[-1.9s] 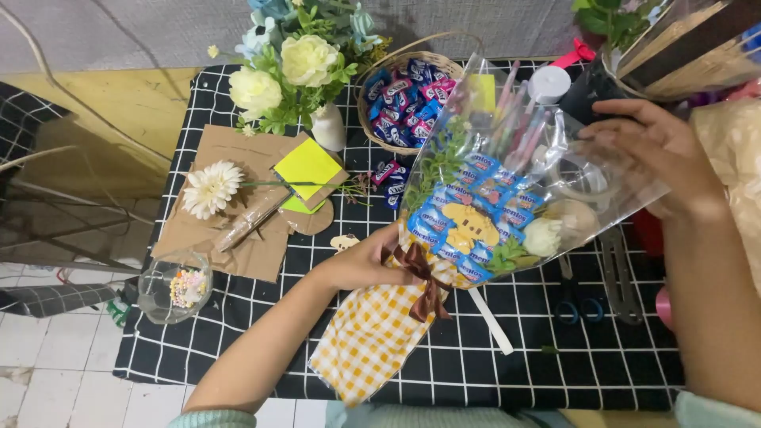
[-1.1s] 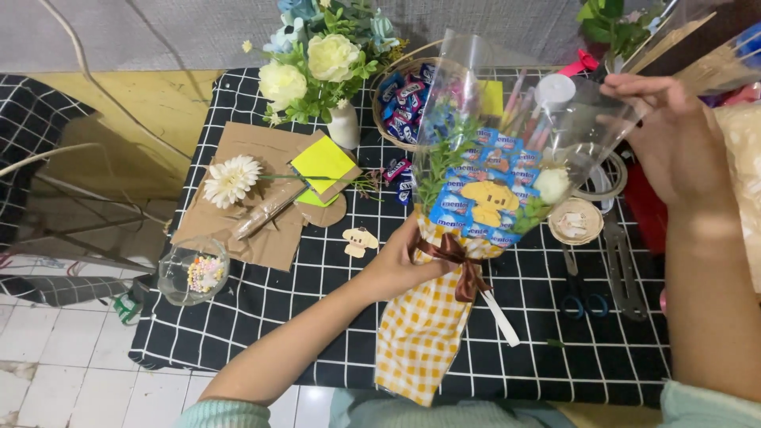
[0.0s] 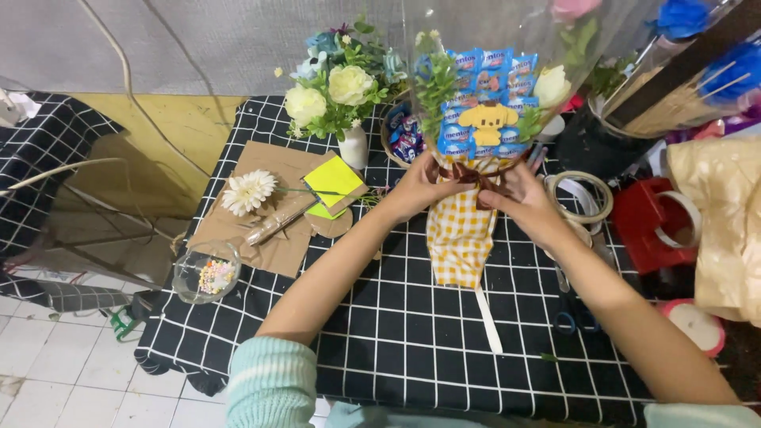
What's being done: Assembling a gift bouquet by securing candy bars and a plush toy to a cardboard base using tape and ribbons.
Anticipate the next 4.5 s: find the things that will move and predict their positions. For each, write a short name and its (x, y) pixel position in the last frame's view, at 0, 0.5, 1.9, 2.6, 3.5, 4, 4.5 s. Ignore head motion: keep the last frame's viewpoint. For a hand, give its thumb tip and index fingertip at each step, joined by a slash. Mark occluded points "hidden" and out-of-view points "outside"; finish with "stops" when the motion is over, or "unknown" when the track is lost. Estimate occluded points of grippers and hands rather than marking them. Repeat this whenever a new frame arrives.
blue Mentos candy panel on cardboard base: (487, 107) (482, 104) (472, 103) (479, 102) (488, 107) (501, 113) (491, 106)
blue flower with green leafy sprig: (434, 86) (430, 79) (417, 82) (421, 81) (432, 87) (447, 92) (434, 86)
white artificial rose: (552, 87) (545, 83) (532, 77) (539, 73) (548, 80) (562, 90) (552, 76)
small green leaf sprig: (529, 124) (525, 119) (514, 115) (522, 111) (531, 117) (544, 126) (535, 114)
left hand: (475, 188)/(470, 151) (468, 186)/(463, 147) (466, 181)/(459, 148) (472, 185)/(466, 145) (477, 201)/(475, 155) (477, 205)/(480, 162) (474, 196)/(474, 174)
right hand: (478, 200)/(496, 149) (469, 193)/(480, 154) (479, 199)/(492, 148) (483, 184)/(484, 169) (483, 188)/(478, 180) (485, 187)/(478, 184) (505, 185)/(513, 177)

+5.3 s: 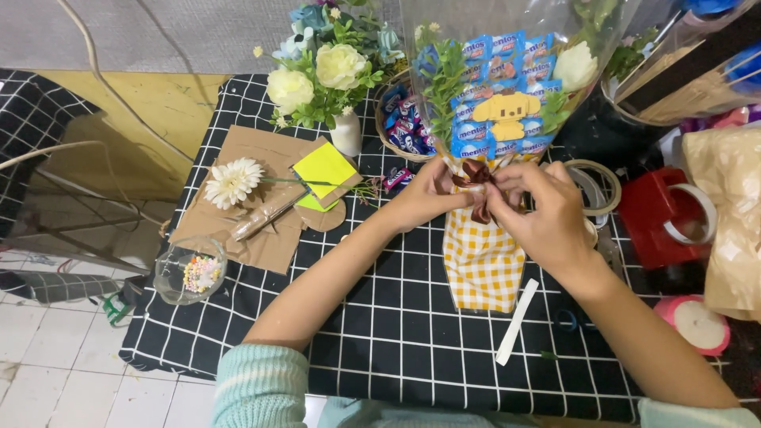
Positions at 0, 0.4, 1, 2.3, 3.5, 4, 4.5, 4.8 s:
yellow gingham and cellophane bouquet wrapper with brown bow: (485, 181) (486, 181) (486, 187) (487, 191) (487, 189) (476, 189) (463, 197) (463, 197)
blue Mentos candy panel on cardboard base: (504, 97) (506, 96) (508, 97) (506, 104) (500, 103) (483, 112) (467, 126) (467, 127)
blue flower with green leafy sprig: (440, 75) (442, 75) (443, 77) (450, 78) (444, 78) (430, 90) (420, 110) (420, 111)
white artificial rose: (574, 67) (577, 67) (581, 73) (568, 81) (564, 78) (543, 89) (519, 108) (518, 108)
small green leaf sprig: (555, 111) (556, 110) (559, 115) (550, 118) (547, 116) (527, 121) (507, 137) (507, 137)
left hand: (478, 200)/(480, 152) (478, 195)/(483, 159) (479, 198)/(480, 171) (479, 198)/(480, 154) (472, 193)/(477, 147) (463, 195)/(440, 153) (452, 217)/(434, 197) (453, 228)/(438, 220)
right hand: (489, 186)/(497, 182) (515, 164)/(515, 152) (487, 185)/(461, 171) (503, 195)/(500, 186) (506, 187)/(513, 183) (488, 196)/(495, 181) (474, 206)/(477, 194) (475, 205)/(476, 194)

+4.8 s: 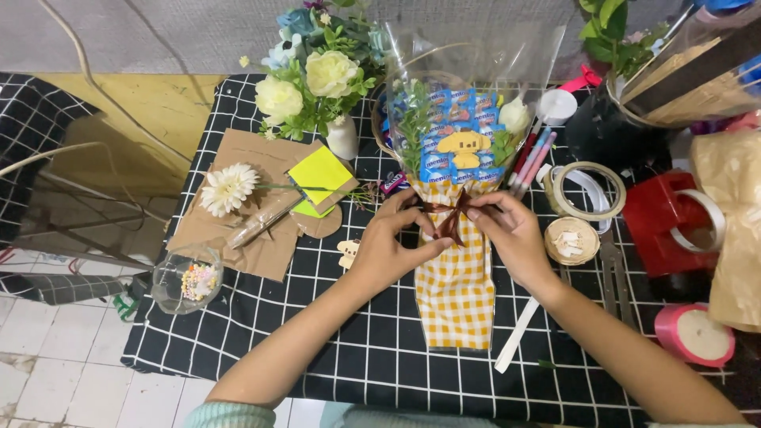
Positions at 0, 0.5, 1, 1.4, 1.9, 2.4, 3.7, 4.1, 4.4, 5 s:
left hand: (446, 242)/(431, 233) (431, 213)/(432, 208) (430, 212)/(435, 209) (430, 210)/(433, 217) (432, 207)/(428, 210) (430, 202)/(420, 203) (438, 209)/(417, 197) (440, 209)/(419, 196) (441, 208)/(420, 197) (443, 212)/(415, 180)
right hand: (471, 215)/(472, 203) (479, 214)/(474, 201) (483, 213)/(480, 203) (474, 216)/(473, 207) (497, 216)/(490, 224) (474, 215)/(479, 231) (475, 211)/(488, 198) (476, 198)/(472, 193) (469, 201)/(467, 197) (469, 204)/(470, 204)

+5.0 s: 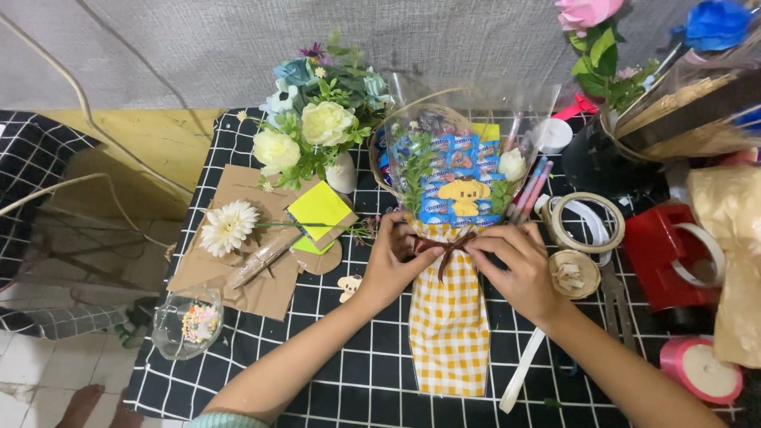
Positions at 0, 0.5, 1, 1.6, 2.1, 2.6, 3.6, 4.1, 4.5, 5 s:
left hand: (444, 251)/(414, 217) (444, 256)/(418, 214) (444, 261)/(418, 209) (442, 259)/(424, 212) (439, 259)/(423, 208) (440, 261)/(424, 210) (446, 270)/(429, 208) (446, 272)/(431, 214) stops
right hand: (468, 244)/(470, 245) (473, 240)/(470, 241) (469, 249)/(470, 253) (508, 237)/(497, 245) (484, 247)/(487, 242) (478, 248)/(483, 243) (479, 248)/(483, 245) (488, 242)/(490, 241) (482, 243)/(485, 240) (465, 273)/(460, 253)

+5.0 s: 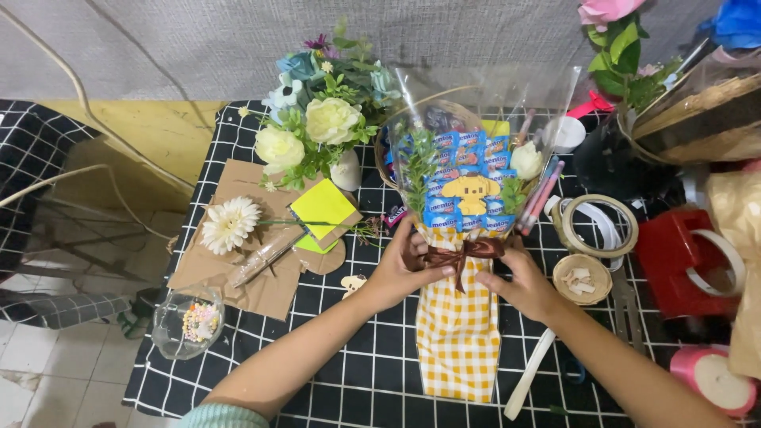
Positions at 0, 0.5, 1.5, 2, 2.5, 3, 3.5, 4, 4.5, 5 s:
yellow gingham and cellophane bouquet wrapper with brown bow: (463, 253) (466, 253) (465, 252) (465, 262) (436, 277) (404, 328) (395, 356) (391, 363) (392, 354) (392, 350)
blue Mentos candy panel on cardboard base: (470, 183) (471, 181) (468, 179) (473, 187) (484, 206) (481, 278) (473, 341) (465, 339) stops
blue flower with green leafy sprig: (417, 159) (420, 160) (416, 161) (418, 164) (436, 148) (447, 200) (474, 269) (473, 288) (472, 277) (471, 270)
white artificial rose: (527, 160) (527, 158) (524, 156) (529, 164) (563, 218) (565, 330) (520, 407) (497, 418) (504, 407) (505, 403)
small green leaf sprig: (512, 196) (514, 193) (512, 190) (517, 200) (525, 247) (511, 342) (477, 403) (464, 407) (465, 397) (467, 382)
left hand: (449, 274)/(433, 216) (447, 267)/(436, 208) (432, 249)/(447, 223) (444, 262)/(455, 241) (420, 266)/(437, 229) (396, 318)/(427, 282) (380, 347)/(421, 302) (380, 347)/(422, 327) (388, 337)/(424, 314) (389, 335)/(420, 313)
right hand: (472, 276)/(467, 256) (467, 279)/(465, 254) (464, 278)/(461, 253) (462, 295)/(461, 261) (511, 385)/(493, 349) (558, 347)/(543, 284) (549, 298)/(525, 270) (515, 329)/(500, 323) (516, 339)/(487, 309) (519, 372)/(497, 281)

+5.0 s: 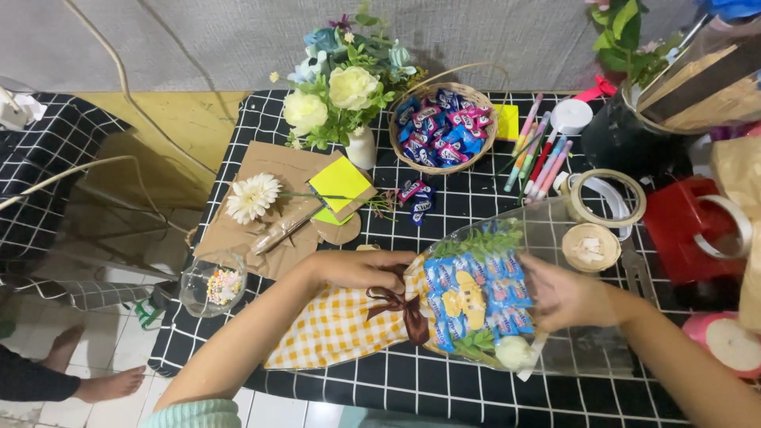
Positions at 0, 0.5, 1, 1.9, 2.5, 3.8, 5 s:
yellow gingham and cellophane bouquet wrapper with brown bow: (407, 306) (409, 301) (417, 288) (370, 299) (354, 302) (290, 355) (309, 348)
blue Mentos candy panel on cardboard base: (478, 300) (479, 297) (486, 290) (495, 283) (518, 266) (525, 253) (525, 253)
blue flower with green leafy sprig: (482, 240) (484, 242) (491, 237) (498, 226) (496, 206) (482, 202) (482, 202)
white artificial rose: (515, 352) (516, 351) (517, 336) (460, 340) (437, 335) (382, 356) (418, 365)
small green leaf sprig: (478, 344) (479, 339) (483, 322) (490, 313) (519, 294) stops
left hand: (404, 288)/(433, 274) (408, 285)/(446, 266) (388, 345)/(383, 245) (311, 343)/(319, 260) (280, 356)/(293, 277) (257, 424)/(219, 342) (269, 404)/(282, 331)
right hand: (529, 332)/(507, 248) (522, 340)/(502, 255) (533, 325)/(517, 254) (548, 308)/(529, 240) (576, 290)/(554, 220) (574, 239)/(555, 184) (372, 348)/(364, 339)

